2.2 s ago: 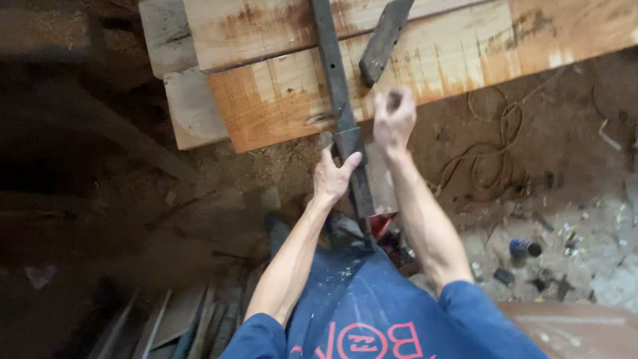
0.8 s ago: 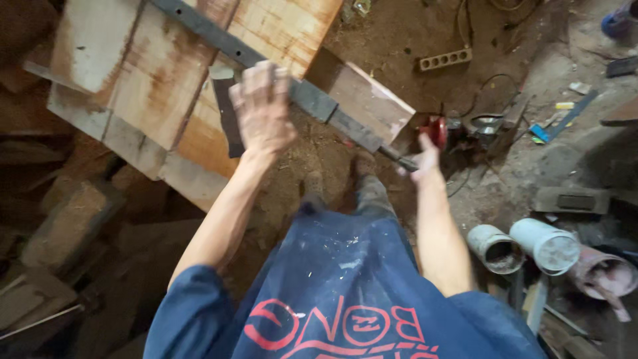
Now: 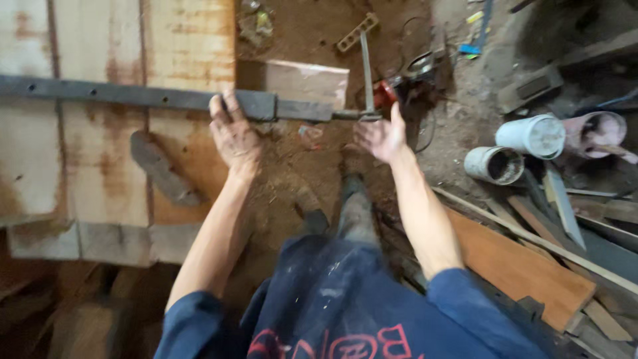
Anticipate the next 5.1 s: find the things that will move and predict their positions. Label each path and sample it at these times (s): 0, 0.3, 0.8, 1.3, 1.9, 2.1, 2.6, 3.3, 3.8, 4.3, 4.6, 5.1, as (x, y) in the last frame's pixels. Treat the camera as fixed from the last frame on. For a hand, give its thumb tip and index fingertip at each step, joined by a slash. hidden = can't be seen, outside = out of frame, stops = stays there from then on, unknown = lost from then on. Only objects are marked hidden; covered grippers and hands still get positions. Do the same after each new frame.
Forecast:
long steel bar clamp: (150, 97) (160, 95) (159, 94) (159, 93) (160, 94) (160, 93) (149, 85) (132, 78) (143, 80) (156, 90) stops
dark angled wooden block: (164, 170) (164, 170) (164, 170) (164, 170) (164, 170) (164, 170) (164, 170) (164, 170) (164, 170) (172, 146) (265, 152) (248, 153)
left hand: (247, 125)/(224, 91) (242, 130)/(228, 90) (257, 138)/(228, 87) (267, 133)/(232, 92) (264, 132)/(231, 93) (260, 135)/(232, 93) (283, 129)/(241, 83) (242, 134)/(218, 109) (257, 139)/(225, 116) (219, 157)/(177, 151) (284, 173)/(261, 155) (275, 168)/(251, 148)
right hand: (397, 91)/(351, 103) (436, 51)/(385, 63) (433, 36)/(377, 60) (391, 89)/(368, 83) (414, 60)/(370, 77) (419, 67)/(377, 95) (409, 59)/(389, 59) (229, 102)/(229, 62) (237, 104)/(234, 73) (253, 130)/(251, 115) (278, 162)/(282, 151) (256, 138)/(259, 133)

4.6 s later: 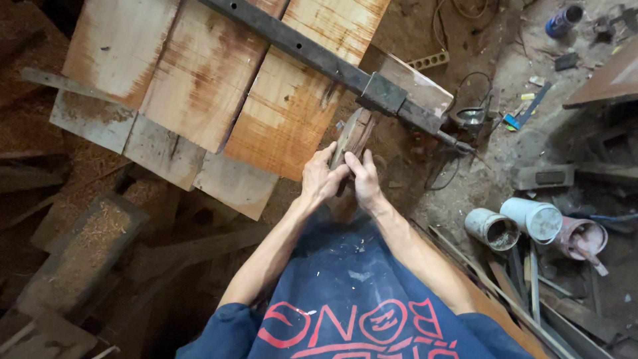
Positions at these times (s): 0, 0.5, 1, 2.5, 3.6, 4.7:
long steel bar clamp: (304, 48) (304, 48) (304, 48) (261, 24) (266, 38) (266, 35)
dark angled wooden block: (351, 142) (336, 136) (342, 136) (341, 149) (344, 139) (338, 128)
left hand: (349, 167)/(331, 141) (343, 158)/(328, 132) (340, 163)/(313, 130) (319, 145)/(333, 146) (320, 165)/(314, 151) (334, 109)/(359, 77)
right hand: (349, 155)/(349, 145) (338, 124)/(337, 120) (354, 149)/(343, 137) (529, 107)/(467, 103) (333, 143)/(328, 142) (321, 140)/(325, 127)

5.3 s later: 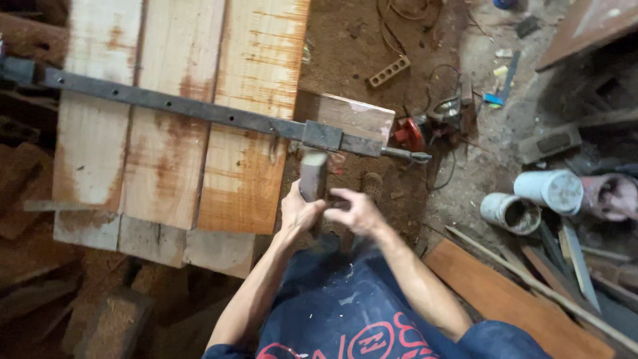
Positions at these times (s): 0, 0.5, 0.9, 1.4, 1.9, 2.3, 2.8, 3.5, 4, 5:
long steel bar clamp: (214, 113) (214, 113) (214, 113) (214, 113) (214, 113) (214, 113) (214, 113) (207, 116) (209, 135) (187, 132)
dark angled wooden block: (313, 182) (234, 145) (217, 170) (217, 170) (217, 170) (217, 170) (217, 170) (217, 170) (203, 184) (213, 174)
left hand: (325, 202)/(309, 181) (258, 150)/(209, 159) (278, 195)/(290, 198) (243, 203)/(249, 201) (251, 206)/(255, 203) (250, 203)/(256, 201) (251, 203)/(255, 200) (293, 155)/(309, 158) (243, 182)/(208, 182) (229, 188)/(205, 182)
right hand: (330, 212)/(333, 190) (366, 115)/(372, 115) (361, 107)/(357, 114) (361, 106)/(356, 115) (365, 112)/(358, 119) (365, 109)/(351, 118) (364, 108)/(352, 122) (356, 171)/(356, 139) (351, 195)/(350, 164) (343, 191)/(336, 161)

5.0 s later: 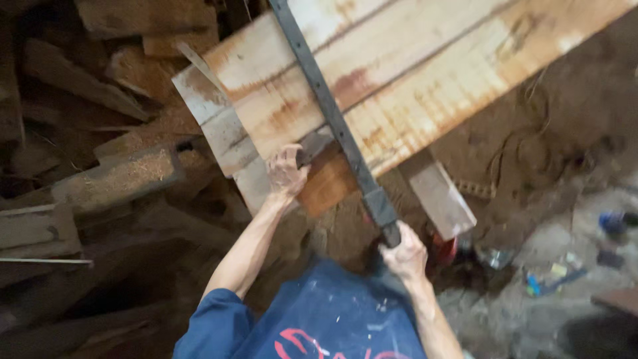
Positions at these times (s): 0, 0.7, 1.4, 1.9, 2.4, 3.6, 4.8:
long steel bar clamp: (327, 105) (345, 141) (345, 141) (328, 113) (335, 119) (347, 138) (338, 112)
dark angled wooden block: (312, 146) (334, 229) (341, 238) (341, 220) (333, 256) (361, 96) (361, 96)
left hand: (309, 163)/(300, 145) (331, 229)/(328, 223) (336, 256)/(334, 241) (353, 199)/(374, 189) (356, 207)/(372, 167) (360, 199)/(383, 191) (379, 203)/(402, 189)
right hand: (381, 245)/(399, 220) (337, 251)/(351, 240) (336, 235)/(329, 232) (361, 201)/(350, 192) (342, 244)/(344, 233) (543, 321)/(495, 275) (419, 293)/(402, 275)

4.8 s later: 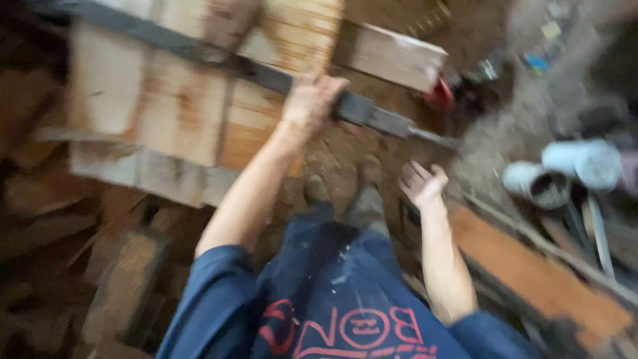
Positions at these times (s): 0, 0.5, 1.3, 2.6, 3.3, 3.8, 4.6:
long steel bar clamp: (229, 62) (240, 76) (227, 59) (242, 65) (232, 59) (235, 57) (238, 57)
dark angled wooden block: (229, 25) (229, 25) (229, 25) (233, 13) (345, 183) (324, 141) (325, 131)
left hand: (341, 111)/(349, 80) (328, 128)/(336, 90) (343, 114)/(355, 75) (242, 53)/(200, 14) (311, 163)/(300, 138) (321, 109)/(318, 72) (324, 106)/(319, 69)
right hand: (438, 155)/(414, 153) (440, 119)/(430, 115) (356, 124)/(374, 90) (368, 116)/(385, 94) (339, 178)/(344, 172) (319, 145)/(315, 134) (318, 119)/(322, 108)

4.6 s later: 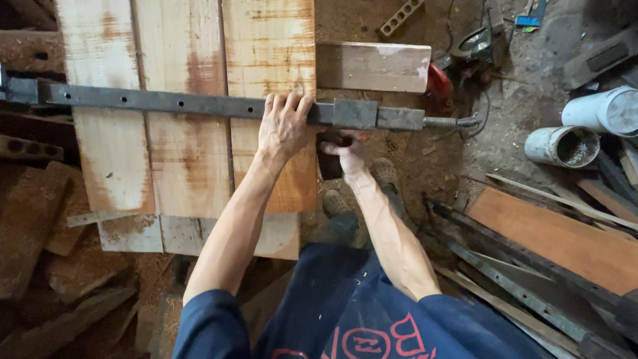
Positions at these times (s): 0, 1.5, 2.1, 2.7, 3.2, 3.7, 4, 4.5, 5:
long steel bar clamp: (229, 106) (221, 106) (206, 99) (211, 98) (222, 103) (222, 103) (222, 103) (202, 105) (197, 103)
dark angled wooden block: (330, 155) (340, 166) (250, 154) (214, 188) stops
pale wooden plank with brown stain: (179, 42) (179, 42) (179, 42) (179, 42) (179, 42) (179, 42) (179, 42) outside outside
left hand: (323, 130)/(310, 96) (336, 140)/(333, 101) (299, 181)/(278, 174) (313, 167)/(288, 151) (316, 174)/(277, 159) (298, 181)/(279, 184) (221, 227)/(221, 236) (180, 188)/(206, 197) (186, 189)/(219, 200)
right hand: (320, 143)/(321, 131) (328, 161)/(324, 154) (278, 159)/(284, 114) (323, 122)/(303, 80) (394, 99)/(371, 47) (400, 99)/(365, 62) (367, 79)/(351, 44) (244, 116)/(227, 77) (253, 114)/(242, 83)

